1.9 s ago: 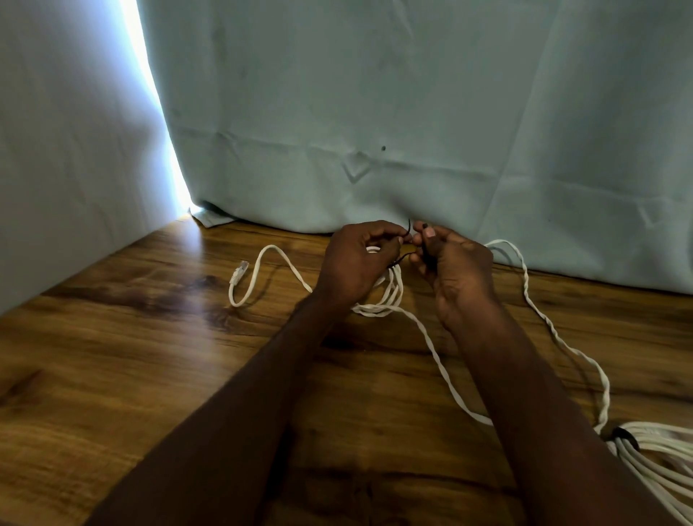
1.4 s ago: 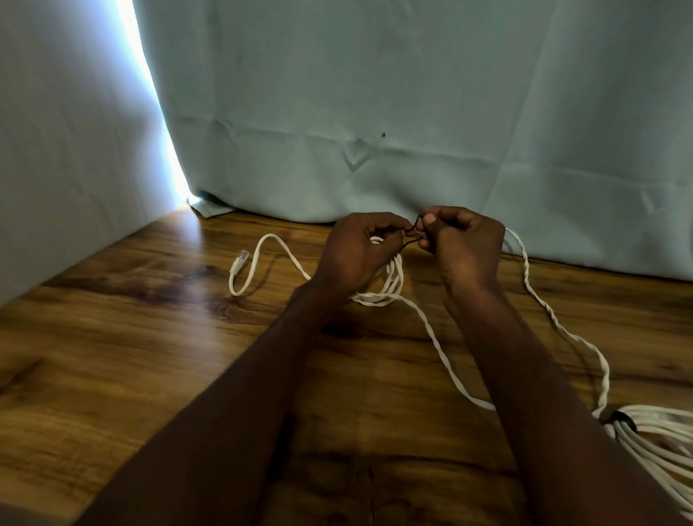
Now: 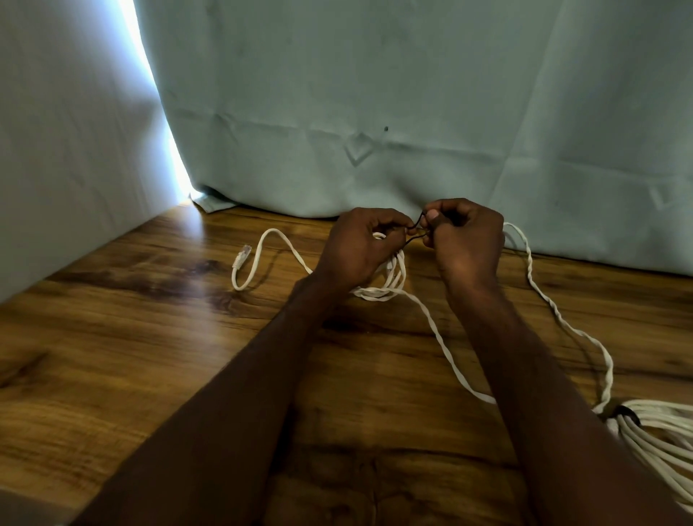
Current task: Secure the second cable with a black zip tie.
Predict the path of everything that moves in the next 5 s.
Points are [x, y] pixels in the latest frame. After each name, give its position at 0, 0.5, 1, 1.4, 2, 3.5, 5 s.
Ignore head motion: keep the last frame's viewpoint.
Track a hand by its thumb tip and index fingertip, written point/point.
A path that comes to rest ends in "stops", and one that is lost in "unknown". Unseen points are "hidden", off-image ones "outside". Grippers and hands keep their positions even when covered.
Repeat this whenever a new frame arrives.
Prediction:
right hand: [432, 213]/[427, 204] [432, 211]/[425, 204] [432, 212]/[426, 206] [432, 213]/[426, 208] [424, 219]/[420, 216] [425, 219]/[422, 216] [411, 227]/[414, 218]

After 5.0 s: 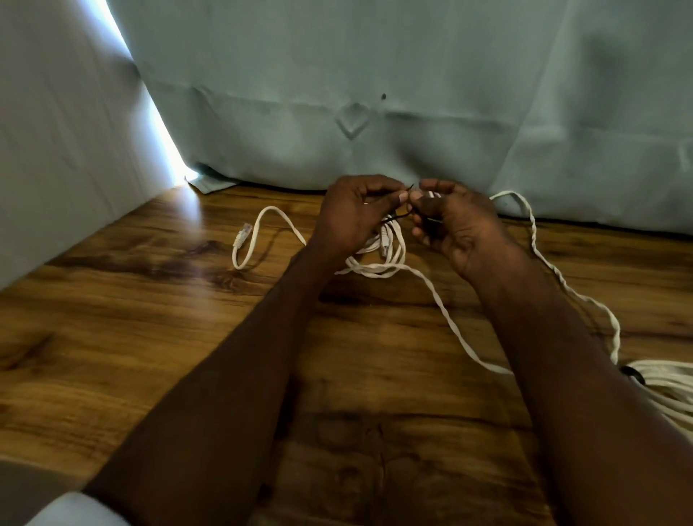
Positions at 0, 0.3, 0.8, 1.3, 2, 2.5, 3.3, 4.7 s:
small coiled white cable: [378, 245] [382, 249] [380, 245] [384, 247] [383, 234] [364, 200] [380, 196] [370, 210]
black zip tie: [409, 204] [419, 205] [414, 195] [400, 213] [399, 176] [351, 186] [392, 177] [379, 194]
left hand: [401, 198]/[401, 192] [408, 201]/[410, 193] [399, 198]/[402, 194] [387, 191]/[391, 200] [382, 173]/[382, 192] [329, 148]/[346, 165] [358, 172]/[361, 170] [342, 156]/[357, 180]
right hand: [411, 197]/[414, 188] [423, 183]/[421, 180] [472, 167]/[476, 160] [400, 210]/[397, 210] [424, 171]/[418, 170] [381, 236]/[350, 213] [410, 182]/[404, 166] [389, 193]/[374, 168]

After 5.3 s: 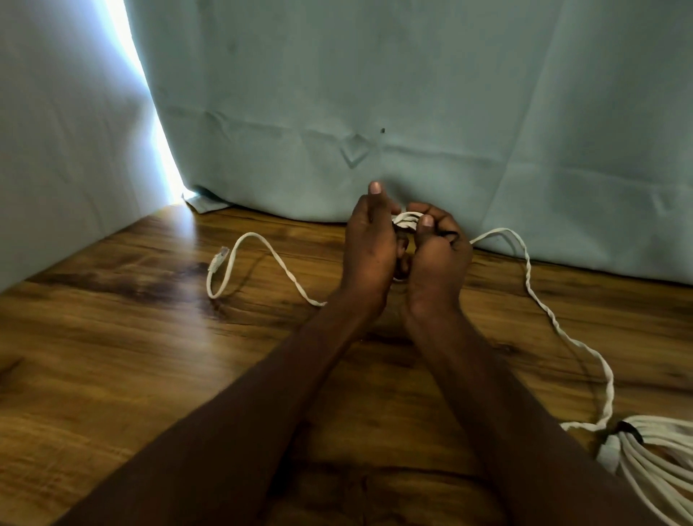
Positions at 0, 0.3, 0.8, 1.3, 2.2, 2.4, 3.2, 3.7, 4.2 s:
small coiled white cable: [405, 245] [422, 245] [406, 235] [393, 242] [373, 252] [387, 265] [397, 273] [424, 288] [422, 270]
black zip tie: [417, 231] [435, 221] [410, 220] [401, 227] [398, 229] [417, 233] [417, 215] [462, 215] [422, 236]
left hand: [374, 186]/[399, 216] [416, 239]/[427, 215] [382, 225]/[398, 208] [392, 217]/[394, 211] [381, 224]/[376, 215] [393, 237]/[393, 234] [406, 235]/[403, 233] [442, 251]/[435, 248] [419, 245]/[426, 234]
right hand: [422, 221]/[408, 214] [437, 235]/[440, 228] [430, 223]/[419, 207] [416, 224]/[400, 210] [451, 205]/[428, 201] [483, 186]/[457, 182] [408, 221]/[409, 215] [436, 240]/[435, 228] [436, 240]/[420, 244]

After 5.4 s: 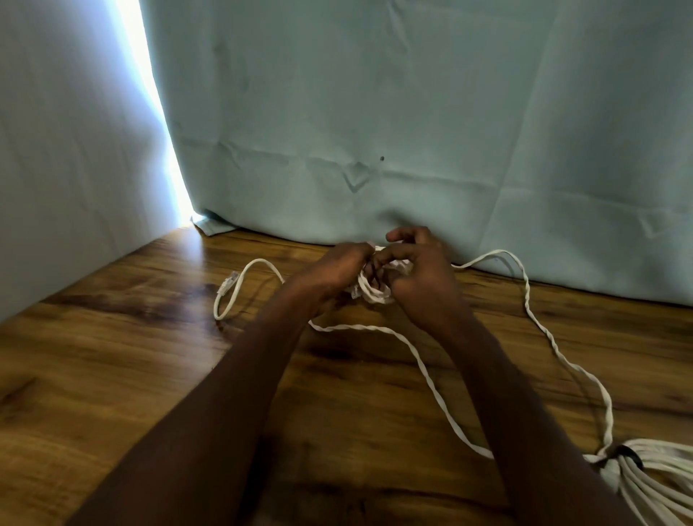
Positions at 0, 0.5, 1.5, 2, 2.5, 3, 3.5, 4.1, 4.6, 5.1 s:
small coiled white cable: [382, 278] [398, 285] [422, 288] [384, 270] [382, 286] [398, 294] [413, 309] [418, 306] [421, 285] [389, 275]
black zip tie: [377, 266] [422, 225] [418, 256] [377, 251] [375, 246] [389, 240] [414, 260] [425, 268] [426, 252] [378, 248]
left hand: [371, 248]/[383, 266] [395, 248]/[401, 277] [410, 267]/[417, 250] [385, 247]/[379, 269] [367, 258]/[380, 270] [391, 264]/[400, 273] [415, 277]/[419, 285] [426, 282]/[426, 269] [414, 260]/[420, 249] [385, 242]/[385, 266]
right hand: [377, 274]/[367, 268] [412, 242]/[412, 238] [421, 260]/[412, 259] [400, 248]/[391, 236] [377, 261]/[378, 250] [394, 253]/[396, 248] [414, 262]/[413, 255] [410, 258]/[411, 261] [417, 252]/[413, 255] [401, 265]/[395, 240]

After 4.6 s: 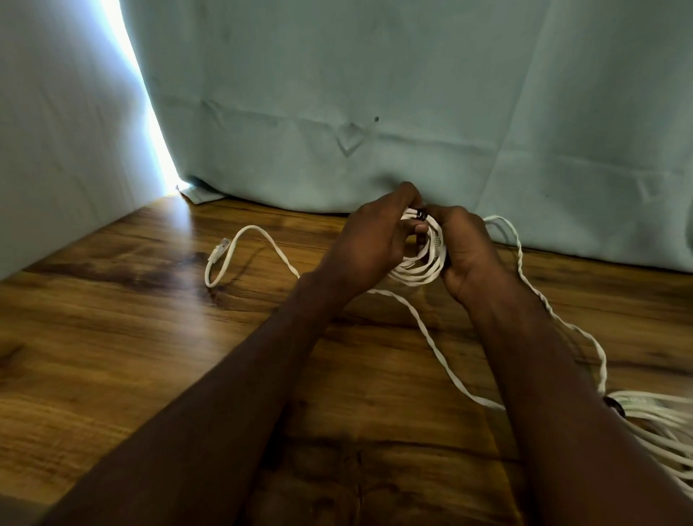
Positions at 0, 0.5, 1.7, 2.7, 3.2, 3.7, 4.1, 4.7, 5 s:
small coiled white cable: [416, 248] [384, 240] [391, 246] [397, 239] [394, 239] [398, 247] [391, 236] stops
black zip tie: [421, 215] [372, 212] [390, 212] [401, 213] [396, 215] [399, 220] [390, 209] stops
left hand: [409, 223]/[416, 211] [380, 206]/[380, 230] [382, 206]/[392, 224] [394, 216]/[409, 221] [389, 212]/[402, 226] [388, 217]/[399, 230] [382, 210]/[396, 221] [383, 213]/[403, 219] [382, 212]/[405, 221]
right hand: [412, 215]/[408, 218] [396, 229]/[390, 202] [394, 217]/[393, 207] [407, 209]/[408, 200] [410, 215]/[408, 209] [413, 220]/[410, 197] [403, 214]/[404, 205] [407, 217]/[411, 208] [404, 215]/[405, 207]

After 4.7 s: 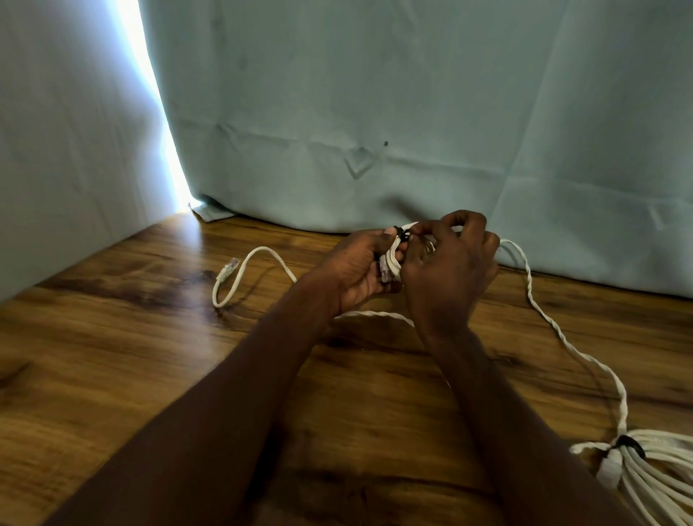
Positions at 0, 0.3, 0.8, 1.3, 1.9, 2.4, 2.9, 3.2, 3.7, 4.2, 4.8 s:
small coiled white cable: [402, 255] [401, 256] [402, 252] [403, 254] [408, 262] [414, 266] [416, 276] [407, 271] [405, 275] [411, 281] [395, 255]
black zip tie: [403, 234] [401, 235] [399, 232] [400, 231] [405, 236] [404, 243] [409, 251] [398, 248] [396, 252] [401, 255] [386, 232]
left hand: [391, 236]/[411, 243] [390, 235]/[413, 245] [389, 231]/[406, 243] [388, 229]/[410, 239] [395, 232]/[414, 250] [394, 236]/[411, 259] [398, 244]/[414, 259] [388, 243]/[399, 266] [386, 244]/[397, 269] [392, 245]/[401, 269] [375, 223]/[388, 249]
right hand: [415, 241]/[419, 232] [412, 239]/[413, 231] [411, 237]/[407, 226] [418, 247]/[409, 229] [426, 245]/[418, 226] [416, 248]/[409, 234] [413, 252]/[413, 241] [410, 265]/[402, 241] [404, 256]/[401, 243] [407, 258]/[404, 249] [407, 239]/[398, 236]

